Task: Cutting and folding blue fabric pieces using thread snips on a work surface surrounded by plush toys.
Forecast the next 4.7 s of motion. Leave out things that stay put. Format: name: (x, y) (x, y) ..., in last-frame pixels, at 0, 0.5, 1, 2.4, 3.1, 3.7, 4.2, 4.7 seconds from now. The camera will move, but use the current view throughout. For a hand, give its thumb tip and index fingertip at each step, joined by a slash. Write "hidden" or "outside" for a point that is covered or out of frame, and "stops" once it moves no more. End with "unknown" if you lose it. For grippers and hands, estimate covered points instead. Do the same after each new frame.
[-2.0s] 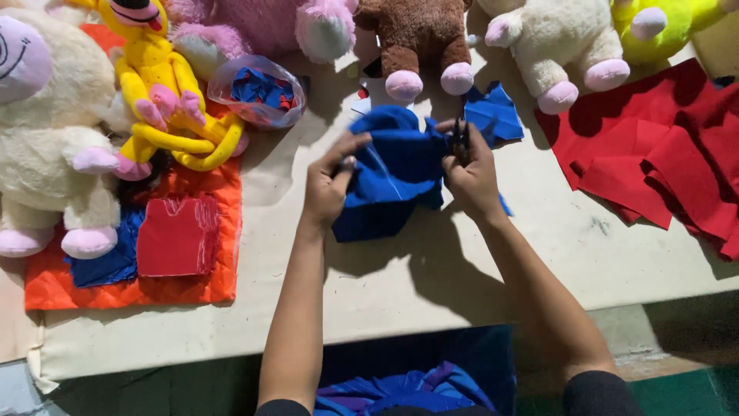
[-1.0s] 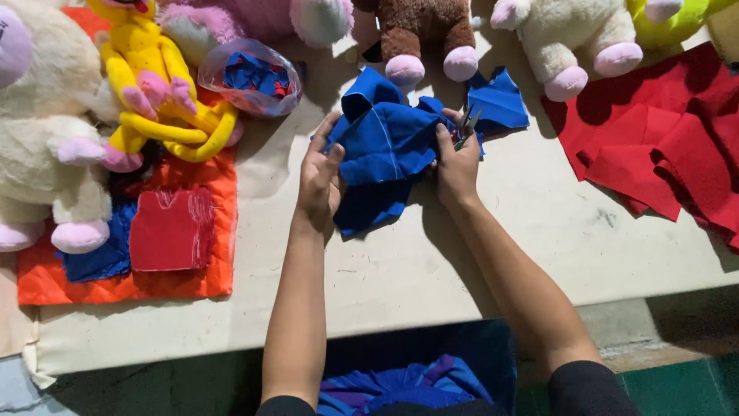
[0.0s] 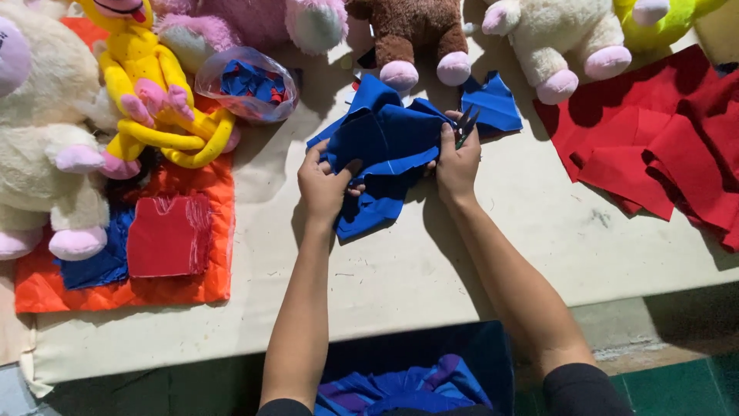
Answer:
large blue fabric: (381, 150) (379, 145) (382, 137) (383, 137) (387, 132) stops
black thread snips: (465, 127) (454, 123) (459, 116) (385, 176) (392, 172) (394, 172) (398, 172) (392, 175)
left hand: (355, 163)/(326, 135) (358, 159)/(371, 130) (358, 140)/(359, 136) (369, 146)/(353, 133) (383, 162)/(365, 131) (387, 165)/(366, 130) (392, 166)/(371, 131) (388, 167)/(365, 132)
right hand: (448, 125)/(446, 114) (446, 121)/(443, 111) (434, 126)/(445, 105) (393, 166)/(385, 191) (401, 166)/(385, 182) (404, 165)/(389, 183) (406, 163)/(393, 182) (395, 164)/(391, 187)

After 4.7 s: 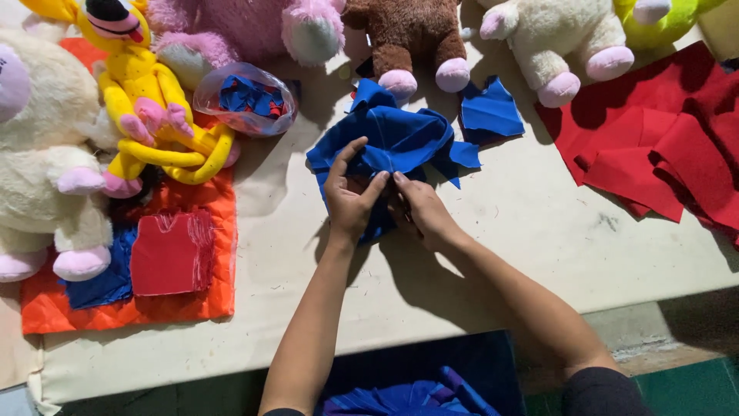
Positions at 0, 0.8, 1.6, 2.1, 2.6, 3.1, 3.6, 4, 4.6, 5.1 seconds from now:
large blue fabric: (385, 141) (381, 159) (378, 149) (378, 148) (344, 114) (357, 130) stops
black thread snips: (393, 185) (447, 144) (450, 153) (425, 115) (439, 95) (437, 134) (445, 133) (413, 157) (401, 175) (401, 177)
left hand: (388, 178)/(363, 143) (361, 163)/(333, 147) (390, 173)/(383, 146) (361, 164)/(379, 137) (355, 150)/(369, 119) (382, 163)/(392, 140) (374, 160)/(375, 137) (362, 155)/(368, 129) (374, 163)/(356, 122) (376, 161)/(359, 125)
right hand: (395, 173)/(392, 197) (426, 146)/(431, 145) (425, 154)/(434, 159) (413, 130)/(415, 123) (415, 117)/(424, 125) (412, 136)/(422, 131) (425, 135)/(430, 139) (417, 167)/(416, 186) (408, 163)/(409, 205) (410, 168)/(416, 201)

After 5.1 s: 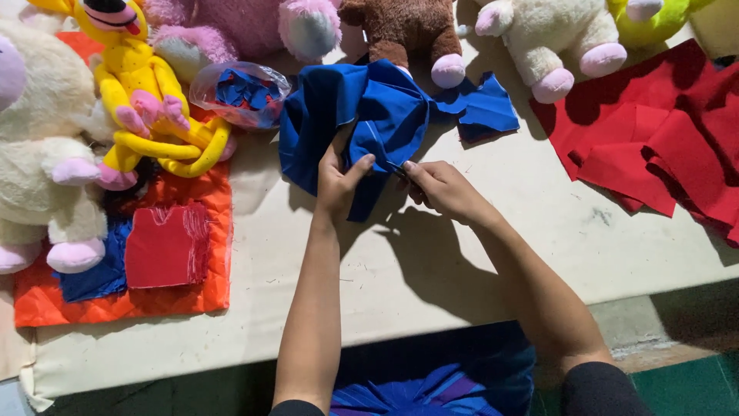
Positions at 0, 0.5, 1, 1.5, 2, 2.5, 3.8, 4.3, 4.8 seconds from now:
left hand: (373, 155)/(356, 119) (389, 171)/(366, 117) (392, 173)/(365, 120) (381, 157)/(378, 134) (389, 155)/(374, 130) (390, 156)/(360, 122) (385, 154)/(374, 132) (385, 153)/(357, 122) (391, 156)/(360, 121)
right hand: (406, 161)/(412, 195) (416, 160)/(424, 199) (405, 153)/(407, 185) (407, 154)/(400, 179) (407, 158)/(406, 181) (406, 158)/(397, 178) (405, 159)/(397, 182) (406, 158)/(396, 179) (408, 159)/(394, 170)

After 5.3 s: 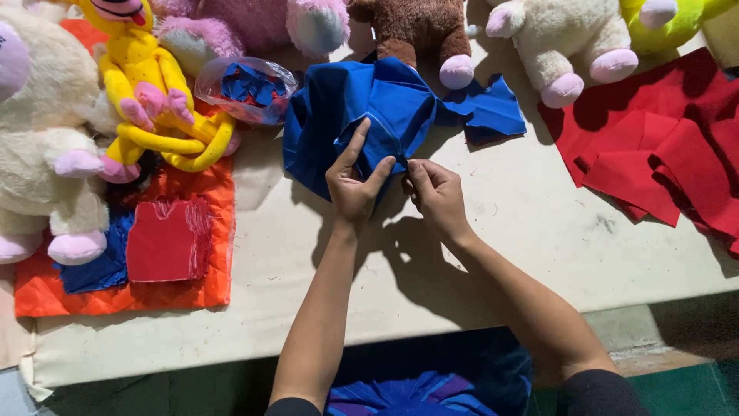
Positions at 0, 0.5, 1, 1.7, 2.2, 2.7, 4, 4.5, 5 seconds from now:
black thread snips: (404, 163) (411, 167) (415, 163) (415, 157) (421, 164) (421, 162) (425, 150) (417, 160) (425, 132)
left hand: (395, 159)/(365, 120) (403, 164)/(374, 123) (411, 168)/(383, 126) (410, 171)/(386, 127) (415, 177)/(391, 129) (416, 178)/(392, 130) (424, 186)/(399, 136) (387, 160)/(366, 131) (392, 158)/(363, 181)
right hand: (413, 161)/(398, 171) (417, 160)/(401, 171) (422, 157)/(405, 169) (425, 153)/(414, 173) (425, 148)/(423, 178) (425, 148)/(422, 176) (423, 134)/(427, 166) (423, 153)/(437, 183) (415, 135)/(418, 150)

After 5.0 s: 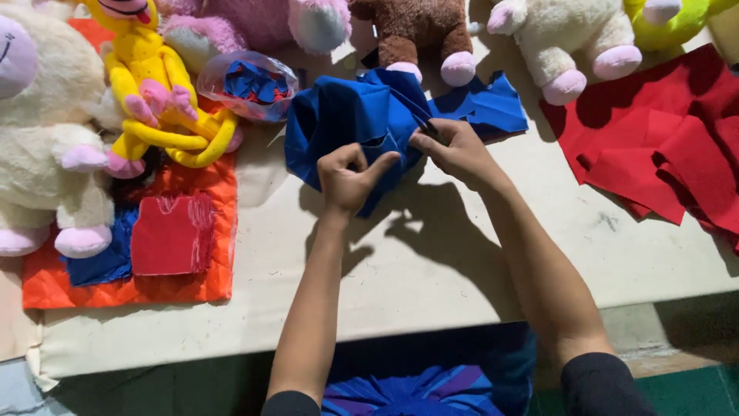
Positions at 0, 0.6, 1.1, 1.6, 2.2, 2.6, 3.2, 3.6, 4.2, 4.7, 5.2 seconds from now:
large blue fabric: (352, 127) (377, 109) (350, 121) (350, 124) (354, 125) (355, 121) (357, 123) (356, 124) (356, 122) stops
black thread snips: (425, 127) (509, 96) (401, 119) (410, 122) (394, 149) (394, 142) (395, 143) (394, 144) (407, 150) (451, 109) (433, 120)
left hand: (392, 153)/(363, 177) (371, 73)/(401, 42) (370, 145)/(385, 119) (381, 144)/(379, 119) (383, 147)/(375, 109) (395, 150)/(381, 106) (398, 153)/(383, 107) (399, 157)/(384, 109) (383, 141)/(363, 104) (355, 132)/(373, 133) (409, 148)/(398, 153)
right hand: (414, 130)/(418, 146) (493, 86)/(477, 90) (396, 121)/(392, 114) (404, 134)/(399, 128) (404, 142)/(407, 177) (402, 140)/(399, 170) (404, 140)/(399, 169) (403, 140)/(401, 170) (378, 169)/(386, 159) (420, 128)/(431, 127) (409, 132)/(410, 129)

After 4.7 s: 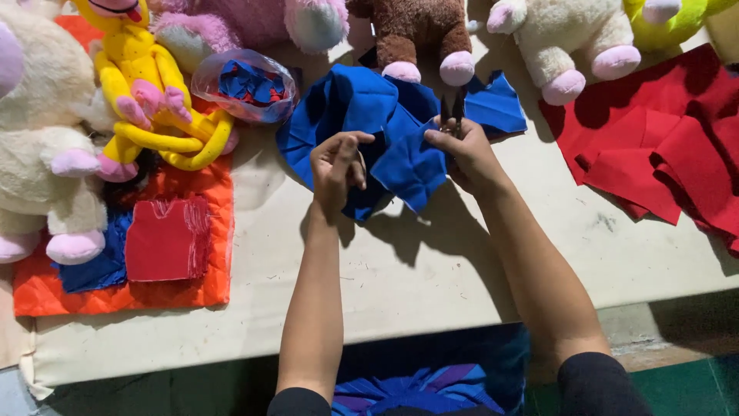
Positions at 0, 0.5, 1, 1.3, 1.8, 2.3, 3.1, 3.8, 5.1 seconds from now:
black thread snips: (451, 112) (434, 123) (435, 134) (442, 125) (422, 135) (493, 85) (517, 64) (502, 80) (489, 118)
small blue fabric cutout: (410, 168) (407, 167) (403, 168) (410, 167) (402, 170) (461, 118) (485, 102) (483, 106) (487, 98)
left hand: (355, 136)/(373, 136) (410, 151)/(398, 156) (401, 147)/(388, 163) (397, 148)/(391, 158) (389, 139)/(391, 157) (374, 136)/(369, 167) (383, 140)/(377, 168) stops
right hand: (421, 131)/(431, 129) (410, 136)/(410, 132) (413, 142)/(420, 145) (431, 123)/(422, 121) (408, 138)/(414, 143) (486, 77)/(484, 86) (499, 76)/(508, 79) (493, 85)/(506, 75) (477, 123)/(478, 115)

